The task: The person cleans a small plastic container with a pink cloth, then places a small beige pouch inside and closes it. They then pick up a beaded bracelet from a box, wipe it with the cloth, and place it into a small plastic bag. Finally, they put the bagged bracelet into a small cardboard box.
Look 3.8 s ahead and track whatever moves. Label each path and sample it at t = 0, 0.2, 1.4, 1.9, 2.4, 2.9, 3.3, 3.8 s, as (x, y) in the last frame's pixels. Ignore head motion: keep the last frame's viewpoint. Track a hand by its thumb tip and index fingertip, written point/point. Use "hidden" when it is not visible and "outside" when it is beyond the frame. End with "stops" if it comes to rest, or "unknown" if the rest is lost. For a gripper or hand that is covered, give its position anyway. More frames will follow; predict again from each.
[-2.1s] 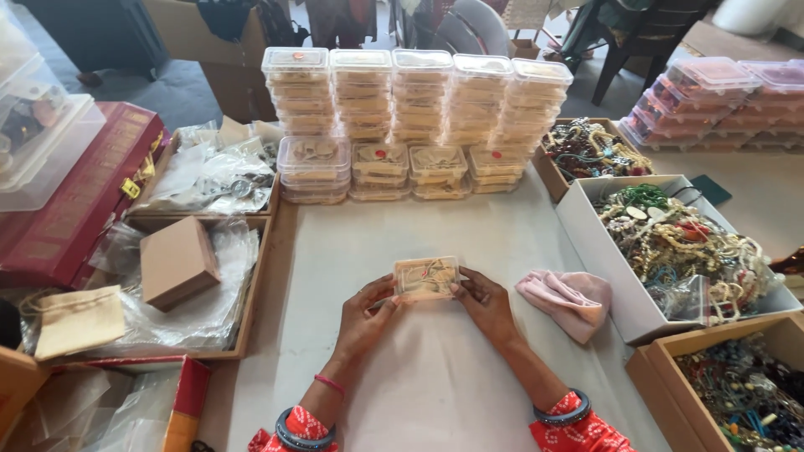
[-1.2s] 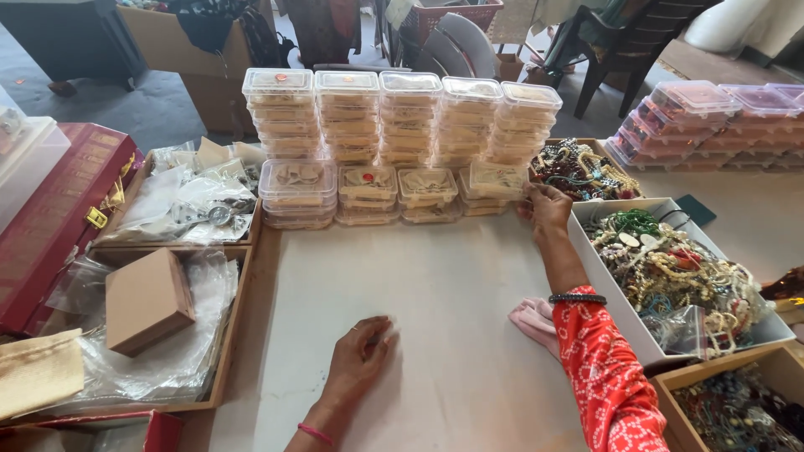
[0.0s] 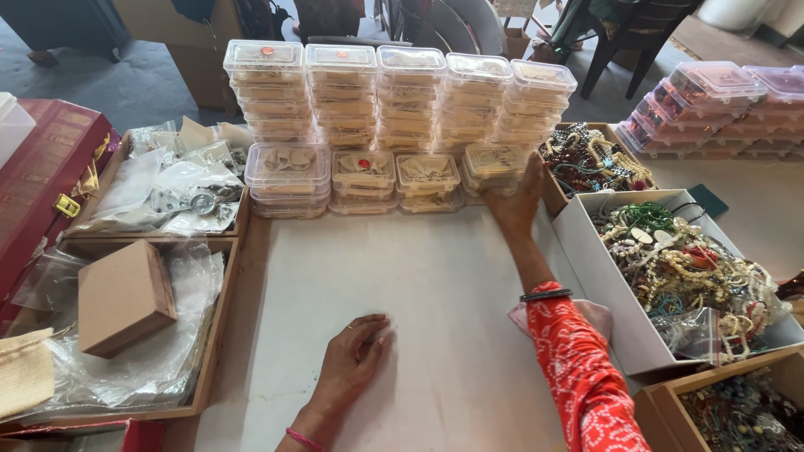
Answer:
pink cloth: (590, 319) (590, 319) (536, 312) (548, 318) (560, 316) (568, 326) stops
left hand: (382, 339)/(385, 324) (382, 338)/(386, 323) (384, 341)/(388, 327) (384, 350)/(389, 337) (390, 351)/(391, 340) (378, 346)/(381, 332) (351, 342)/(356, 329) (355, 347)/(356, 332)
right hand: (481, 186)/(534, 154) (461, 185)/(526, 151) (524, 318)/(543, 284) (529, 333)/(546, 306) (558, 338)/(561, 310) (650, 427)/(652, 416) outside outside

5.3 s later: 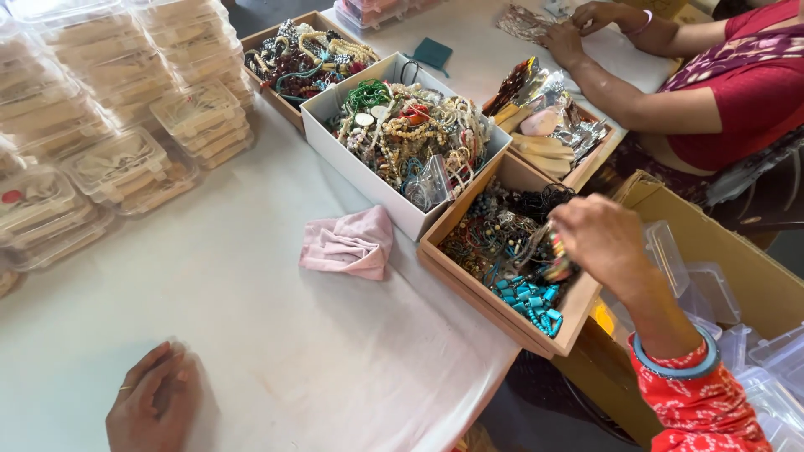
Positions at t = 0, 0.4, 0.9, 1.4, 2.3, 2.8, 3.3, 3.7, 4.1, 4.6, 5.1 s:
multicolored bead bracelet: (557, 255) (553, 258) (515, 240) (477, 202) (482, 270) (482, 270) (482, 270) (482, 270) (482, 270) (482, 270) hidden
black multi-strand necklace: (566, 248) (566, 248) (566, 248) (552, 253) (571, 246) (593, 177) (470, 244) stops
thin green beaded bracelet: hidden hidden hidden hidden hidden hidden hidden hidden (562, 275) (605, 219) (507, 224)
left hand: (185, 372)/(178, 356) (334, 308)/(334, 284) (517, 246)/(505, 208) (482, 197)/(476, 206) (321, 328)/(325, 311) (291, 347)/(295, 331) (270, 348)/(280, 335) (273, 343)/(282, 334) (278, 342)/(287, 332) stops
right hand: (557, 226)/(556, 222) (551, 217)/(547, 206) (530, 222)/(523, 215) (540, 266)/(539, 259) (579, 240)/(582, 225) (646, 123)/(657, 116) (558, 239)/(553, 222) (574, 263)/(571, 259) (564, 268)/(571, 261) (631, 197)/(639, 193) (538, 189)/(535, 176)

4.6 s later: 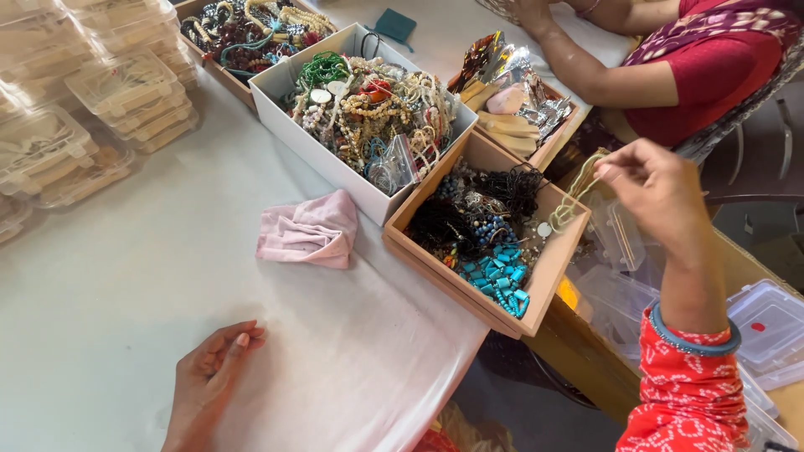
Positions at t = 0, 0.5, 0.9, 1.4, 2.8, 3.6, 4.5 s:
pink cloth: (309, 231) (309, 231) (309, 231) (312, 216) (192, 274) (187, 296) (194, 280)
thin green beaded bracelet: (574, 195) (476, 204) (152, 344) (112, 416) (119, 389) (120, 386) (128, 381)
left hand: (242, 339)/(252, 326) (244, 334)/(254, 323) (110, 387)/(127, 367) outside/(65, 446) (120, 433)/(122, 428) stops
right hand: (599, 171)/(606, 166) (507, 166)/(504, 152) (119, 333)/(114, 306) (286, 253)/(286, 204) (171, 308)/(144, 302) (168, 337)/(127, 336) (176, 317)/(145, 310)

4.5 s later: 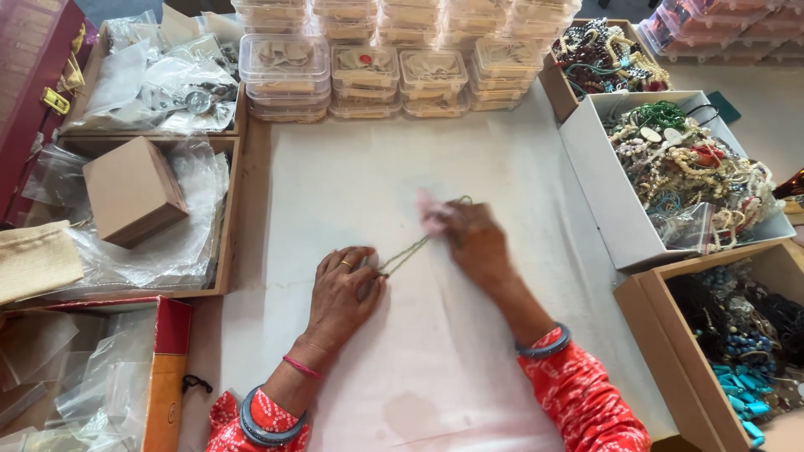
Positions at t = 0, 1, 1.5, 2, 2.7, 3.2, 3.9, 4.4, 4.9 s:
pink cloth: (432, 213) (509, 192) (489, 189) (488, 193) (450, 206) (498, 213) (470, 233) (512, 210) (509, 210)
thin green beaded bracelet: (411, 251) (449, 230) (469, 212) (561, 152) (441, 257) (441, 253) (429, 257) (464, 242) (494, 218)
left hand: (380, 280)/(377, 279) (407, 255)/(403, 250) (451, 222)/(454, 217) (548, 145)/(540, 140) (395, 274)/(394, 265) (393, 275)/(391, 267) (390, 278)/(388, 269) (452, 246)/(449, 238) (494, 201)/(491, 196)
right hand: (448, 231)/(438, 213) (527, 190)/(530, 176) (516, 192)/(521, 175) (518, 189)/(522, 173) (470, 223)/(471, 209) (505, 222)/(501, 210) (501, 243)/(487, 222) (529, 228)/(523, 209) (530, 228)/(523, 210)

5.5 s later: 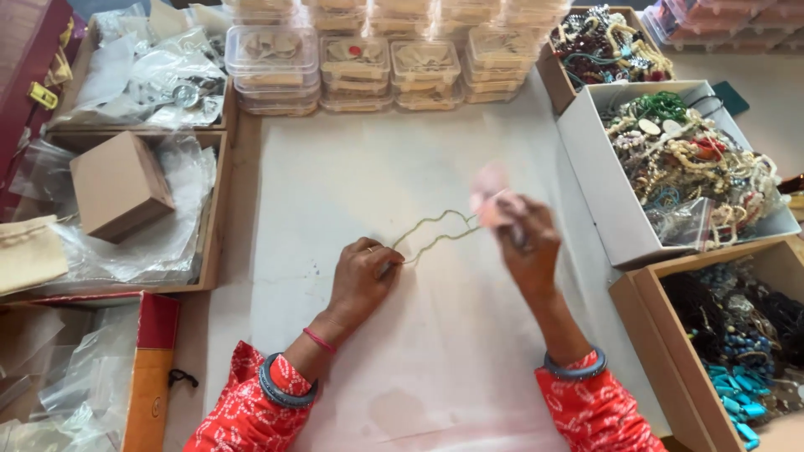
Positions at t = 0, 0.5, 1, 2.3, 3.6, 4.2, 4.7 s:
pink cloth: (494, 201) (500, 208) (417, 222) (451, 214) (481, 237) (455, 251) (471, 247)
thin green beaded bracelet: (435, 235) (438, 236) (414, 253) (427, 249) (419, 241) (428, 249) (415, 243)
left hand: (396, 265)/(399, 262) (385, 272)/(388, 273) (386, 276)/(387, 277) (386, 273)/(387, 273) (372, 236)/(366, 208) (419, 256)/(426, 232) (383, 249)/(388, 212)
right hand: (502, 225)/(503, 201) (511, 226)/(509, 206) (439, 233)/(429, 213) (470, 230)/(471, 212) (476, 242)/(484, 218) (444, 253)/(461, 231) (465, 246)/(479, 229)

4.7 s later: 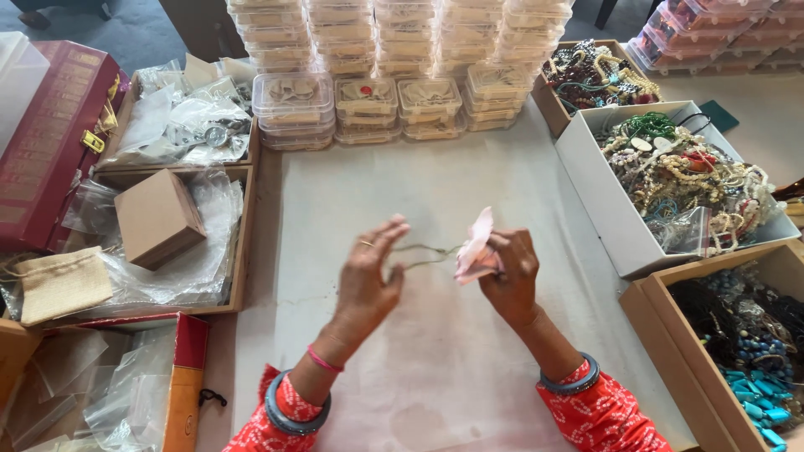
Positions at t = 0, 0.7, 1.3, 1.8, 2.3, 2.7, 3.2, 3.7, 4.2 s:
pink cloth: (476, 250) (460, 254) (401, 270) (419, 280) (486, 270) (513, 295) stops
thin green beaded bracelet: (425, 254) (436, 255) (399, 247) (374, 272) (379, 279) (394, 277) (424, 246) (455, 253) (441, 264)
left hand: (395, 260)/(399, 225) (423, 260)/(426, 233) (398, 247)/(395, 220) (365, 235)/(359, 207) (379, 238)/(380, 217) (382, 242)/(385, 221) (357, 232)/(358, 218) (445, 247)/(441, 206) (448, 253)/(445, 226)
right hand: (473, 256)/(485, 238) (468, 262)/(474, 242) (402, 279)/(406, 234) (430, 280)/(433, 258) (491, 282)/(499, 237) (406, 273)/(402, 254) (491, 238)/(488, 238) (462, 234)/(458, 230) (448, 243)/(443, 236)

